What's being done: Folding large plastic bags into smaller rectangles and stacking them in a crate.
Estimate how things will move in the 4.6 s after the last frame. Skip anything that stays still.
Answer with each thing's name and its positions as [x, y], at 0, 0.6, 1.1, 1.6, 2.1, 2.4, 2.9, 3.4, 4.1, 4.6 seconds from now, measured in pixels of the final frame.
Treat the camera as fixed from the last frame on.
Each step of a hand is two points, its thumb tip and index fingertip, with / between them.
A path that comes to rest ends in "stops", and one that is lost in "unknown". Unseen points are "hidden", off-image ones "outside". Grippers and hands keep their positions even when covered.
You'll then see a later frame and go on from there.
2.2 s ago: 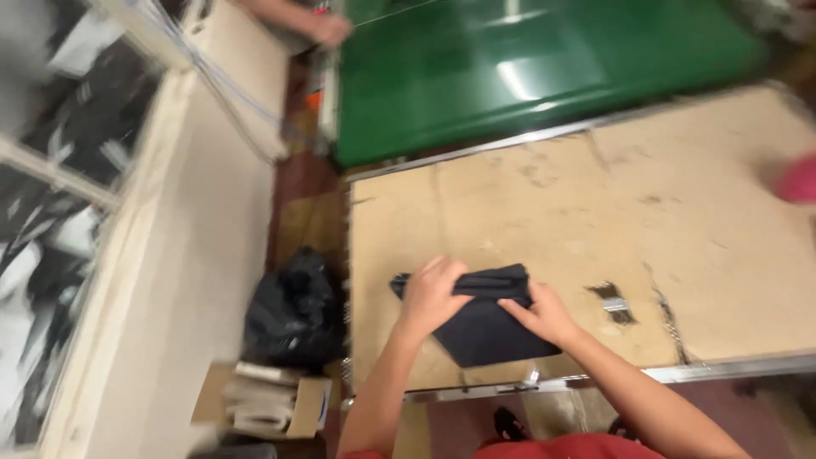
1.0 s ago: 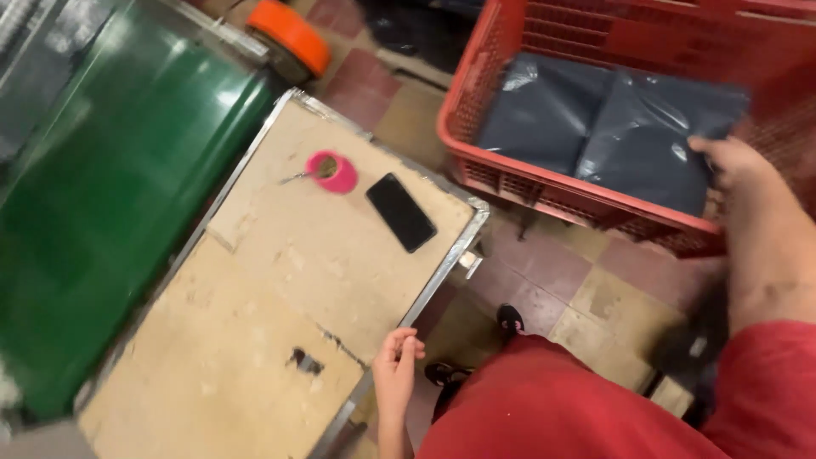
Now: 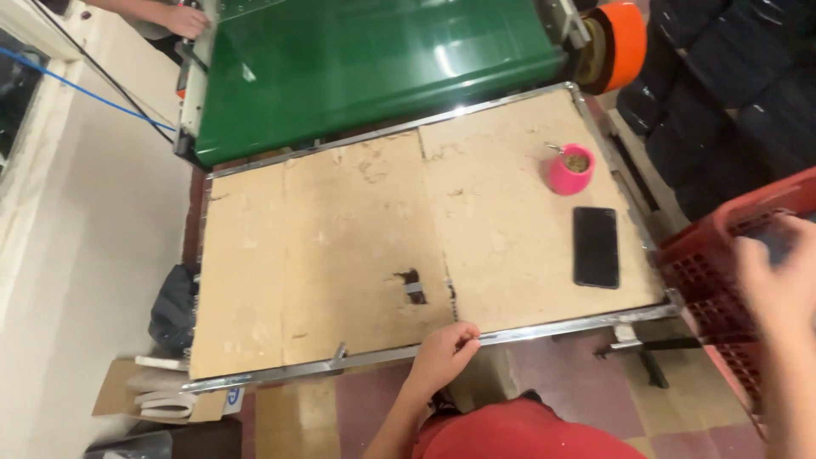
pink mate cup with metal straw: [571, 170] [580, 163] [528, 174] [447, 300] [438, 349] [434, 352] [439, 348] [457, 296] [580, 180] [589, 183]
left hand: [476, 340]/[480, 342] [347, 337]/[352, 335] [379, 311]/[383, 309] [377, 320]/[382, 319] [372, 322]/[377, 319] [370, 320]/[376, 317] [374, 315]/[379, 314] [375, 314]/[381, 312] [388, 305]/[393, 305] [361, 271]/[364, 270]

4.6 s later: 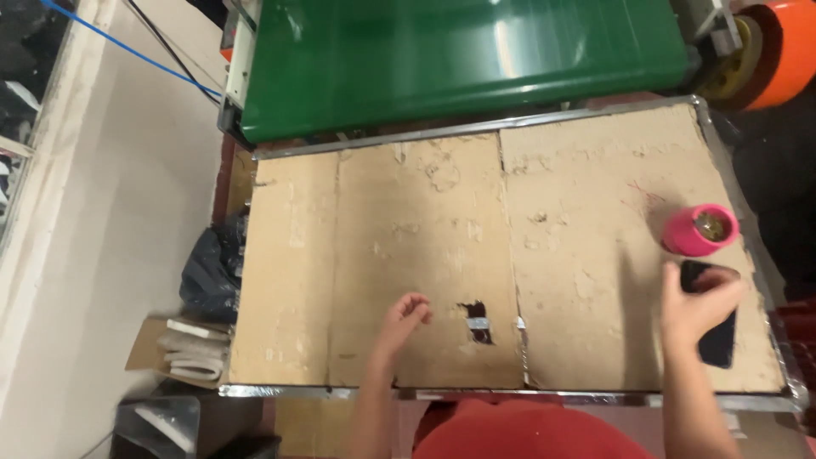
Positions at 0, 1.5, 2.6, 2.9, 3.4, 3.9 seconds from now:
black plastic bag: hidden [364, 44] [362, 229] [363, 237] [351, 273] [352, 267]
black plastic bag: hidden [542, 20] [500, 169] stops
left hand: [425, 304]/[428, 302] [359, 123]/[366, 129] [402, 244]/[415, 231] [392, 242]/[396, 240] [328, 363]/[326, 367] [363, 358]/[359, 359]
right hand: [666, 263]/[697, 274] [550, 95]/[548, 117] [432, 337]/[449, 303] [434, 341]/[443, 306] [439, 315]/[439, 320] [423, 323]/[443, 315]

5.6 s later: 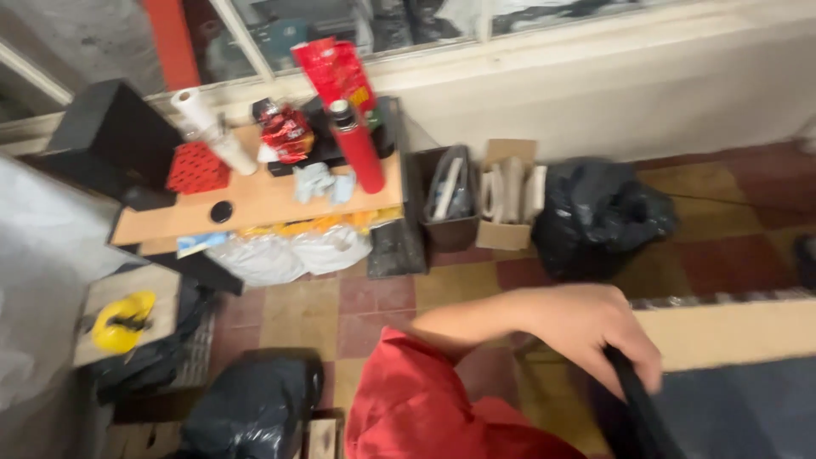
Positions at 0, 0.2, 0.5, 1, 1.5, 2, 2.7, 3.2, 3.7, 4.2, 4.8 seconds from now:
black plastic bag: [720, 414] outside outside outside outside outside outside outside [772, 443] stops
left hand: [634, 400]/[646, 391] [754, 364]/[758, 351] outside outside/[811, 357] outside [729, 327]/[731, 353] outside [743, 449]/[731, 441] outside outside outside

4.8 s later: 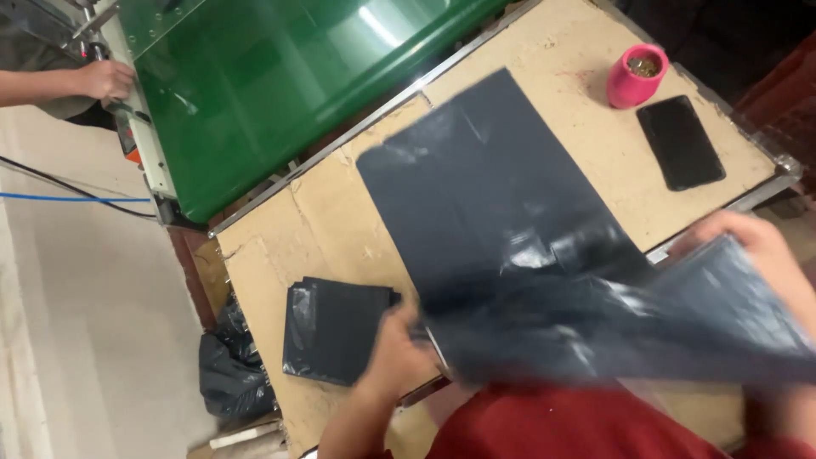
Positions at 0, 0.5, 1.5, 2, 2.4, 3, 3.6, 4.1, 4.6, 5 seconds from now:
black plastic bag: [535, 268] [491, 237] [483, 199] [503, 216] [496, 209] [546, 213] [574, 205] [397, 280] [390, 302] [375, 310]
left hand: [450, 340]/[438, 320] [381, 213]/[380, 219] [351, 178]/[341, 167] [430, 273]/[437, 270] [468, 302]/[454, 288] [467, 175]/[490, 204] [486, 192]/[477, 189] [291, 326]/[272, 327] [292, 330]/[274, 326] [307, 307]/[283, 303]
right hand: [697, 254]/[694, 245] [536, 159]/[552, 144] [499, 60]/[505, 56] [583, 157]/[573, 157] [553, 202]/[542, 190] [568, 224]/[564, 238] [580, 220]/[586, 224] [399, 314]/[399, 301] [359, 365]/[354, 326] [348, 401]/[331, 363]

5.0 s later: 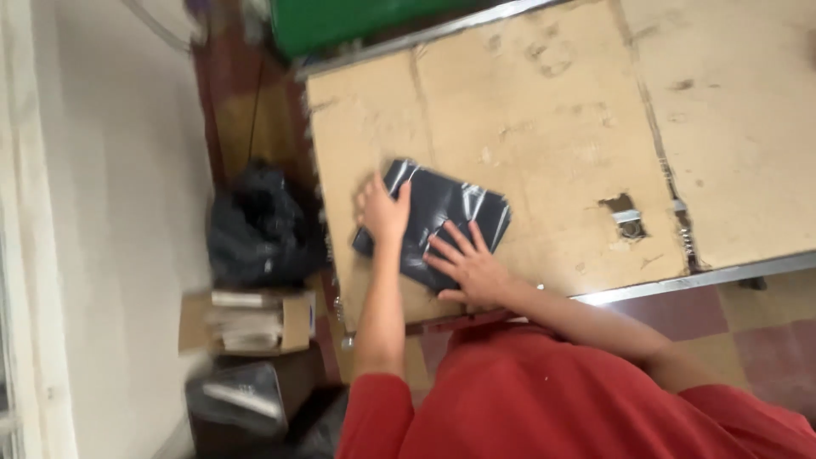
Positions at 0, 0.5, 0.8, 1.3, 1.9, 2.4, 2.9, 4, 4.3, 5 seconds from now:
black plastic bag: [431, 227] [752, 223] outside outside outside hidden hidden hidden hidden hidden
black plastic bag: [436, 219] [677, 218] outside outside outside hidden hidden hidden hidden hidden
left hand: [409, 185]/[379, 172] [696, 199]/[706, 176] outside outside outside outside [610, 227]/[604, 223] [588, 214]/[584, 210] [611, 193]/[612, 191] [473, 71]/[475, 79]
right hand: [437, 294]/[428, 250] [689, 228]/[678, 201] outside outside outside outside outside outside outside outside

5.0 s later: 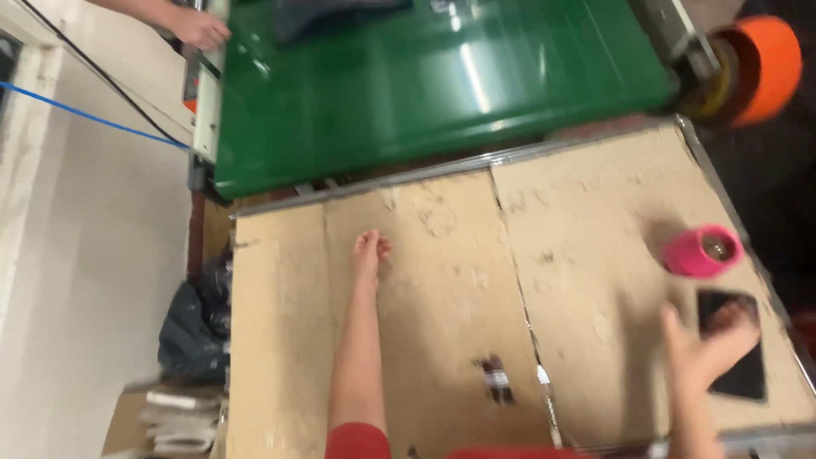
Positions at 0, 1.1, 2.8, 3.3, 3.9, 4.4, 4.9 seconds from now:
black plastic bag: [342, 15] [324, 251] [307, 388] [315, 374] outside [385, 280] [386, 270]
left hand: [376, 230]/[378, 235] [310, 326]/[328, 318] [376, 415]/[369, 393] outside/[316, 458] outside [302, 255]/[293, 250] [295, 240]/[287, 240]
right hand: [652, 304]/[720, 293] [492, 302]/[457, 320] unknown

